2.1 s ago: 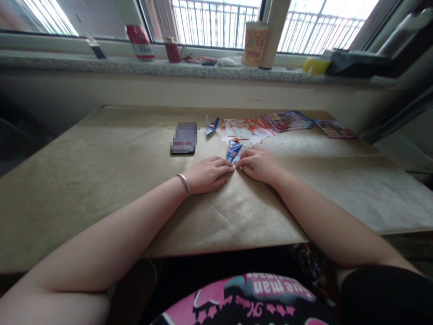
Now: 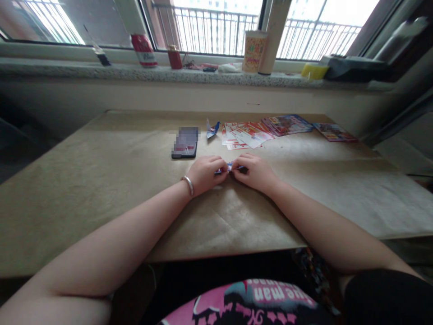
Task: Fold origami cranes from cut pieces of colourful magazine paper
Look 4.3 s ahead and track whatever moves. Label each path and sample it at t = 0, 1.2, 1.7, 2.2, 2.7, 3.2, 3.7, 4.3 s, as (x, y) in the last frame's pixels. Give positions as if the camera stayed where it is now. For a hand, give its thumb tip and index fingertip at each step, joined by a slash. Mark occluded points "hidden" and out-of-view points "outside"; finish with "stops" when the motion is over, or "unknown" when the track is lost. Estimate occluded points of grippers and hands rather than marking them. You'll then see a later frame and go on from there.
folded colourful magazine paper: (231, 168) (236, 165) (233, 165) (234, 164) (231, 171) (230, 175) (231, 178) (233, 178)
left hand: (226, 173)/(224, 173) (226, 174)/(223, 167) (226, 171)/(220, 173) (224, 175)/(219, 177) (227, 181)/(229, 178) (226, 184)/(228, 163) (227, 186)/(226, 161) (226, 184)/(225, 148)
right hand: (235, 171)/(233, 172) (249, 166)/(247, 167) (241, 168)/(239, 170) (252, 163)/(250, 165) (250, 162)/(245, 165) (250, 167)/(245, 169) (240, 171)/(235, 167) (244, 174)/(246, 173)

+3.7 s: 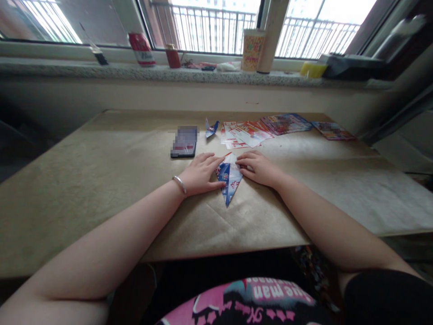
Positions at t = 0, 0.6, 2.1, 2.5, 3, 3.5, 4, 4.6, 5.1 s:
folded colourful magazine paper: (230, 177) (232, 177) (231, 173) (232, 172) (235, 173) (231, 171) (231, 171) (230, 168) (231, 166)
left hand: (226, 185)/(225, 160) (225, 183)/(224, 147) (230, 186)/(225, 163) (219, 177)/(214, 164) (215, 171)/(227, 167) (225, 177)/(223, 175) (228, 181)/(232, 172) (232, 185)/(231, 171) (232, 183)/(232, 170)
right hand: (239, 170)/(234, 166) (243, 173)/(245, 172) (233, 187)/(230, 167) (245, 176)/(241, 162) (252, 169)/(245, 166) (249, 173)/(243, 172) (245, 170)/(241, 171) (239, 167)/(239, 164) (240, 163)/(241, 162)

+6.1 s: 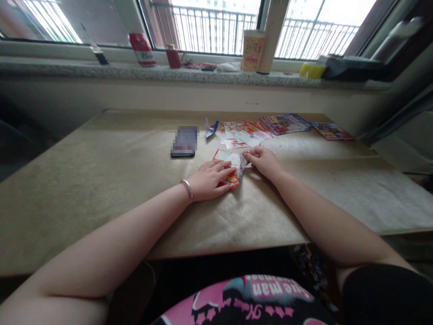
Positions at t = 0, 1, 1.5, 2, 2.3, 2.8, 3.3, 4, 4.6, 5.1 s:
folded colourful magazine paper: (233, 167) (233, 170) (232, 168) (231, 169) (230, 169) (230, 168) (226, 167) (225, 164) (225, 161) (225, 152)
left hand: (231, 187)/(236, 170) (232, 188)/(233, 162) (232, 193)/(232, 157) (230, 185)/(236, 152) (232, 187)/(238, 152) (231, 183)/(231, 145) (229, 176)/(227, 141) (228, 170)/(226, 159) (230, 169)/(228, 158) (229, 165)/(229, 163)
right hand: (243, 155)/(248, 159) (241, 163)/(243, 161) (239, 166)/(246, 165) (241, 168)/(243, 168) (237, 167)/(241, 166) (236, 169)/(238, 168) (235, 168)/(234, 168) (237, 165)/(230, 162) (231, 166)/(235, 168) (234, 163)/(236, 166)

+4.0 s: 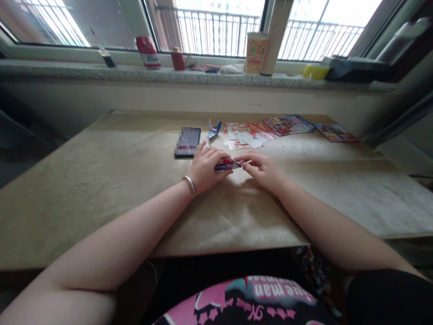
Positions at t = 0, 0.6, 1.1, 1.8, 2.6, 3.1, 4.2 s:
folded colourful magazine paper: (229, 164) (228, 161) (229, 153) (230, 156) stops
left hand: (232, 171)/(229, 160) (234, 169)/(232, 159) (233, 165)/(232, 163) (231, 163)/(230, 161) stops

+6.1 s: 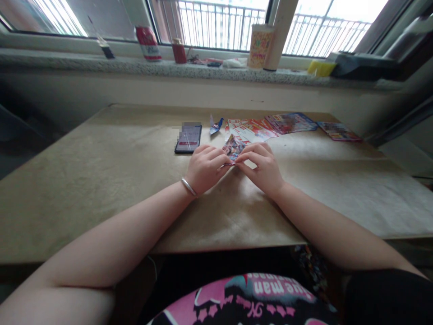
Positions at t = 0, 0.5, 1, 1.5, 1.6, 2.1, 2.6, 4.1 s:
left hand: (234, 164)/(229, 165) (234, 163)/(229, 165) (233, 163)/(228, 165) (232, 162)/(226, 164) (234, 163)/(227, 165) (225, 156)/(223, 159) (220, 154)/(222, 156) (229, 178)/(231, 166)
right hand: (237, 162)/(236, 163) (238, 162)/(238, 163) (239, 161)/(239, 162) (240, 161)/(238, 161) (239, 161)/(238, 163) (246, 157)/(244, 159) (247, 161)/(247, 162) (251, 162)/(248, 163)

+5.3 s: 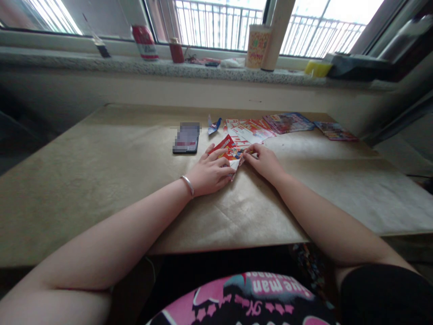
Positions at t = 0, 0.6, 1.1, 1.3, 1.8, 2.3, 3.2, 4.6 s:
folded colourful magazine paper: (232, 155) (233, 155) (235, 159) (235, 159) (235, 158) (234, 160) (234, 163) (229, 164)
left hand: (232, 178)/(235, 175) (230, 176)/(236, 172) (231, 173)/(234, 162) (230, 172)/(232, 166) (229, 173)/(231, 171) (230, 176)/(233, 169) (235, 182)/(230, 173) (232, 173)/(231, 139)
right hand: (244, 155)/(246, 155) (245, 153)/(250, 151) (248, 151)/(247, 152) (250, 149)/(247, 155) (242, 155)/(245, 156) (245, 156)/(245, 161) (241, 161)/(241, 164) (238, 160)/(231, 157)

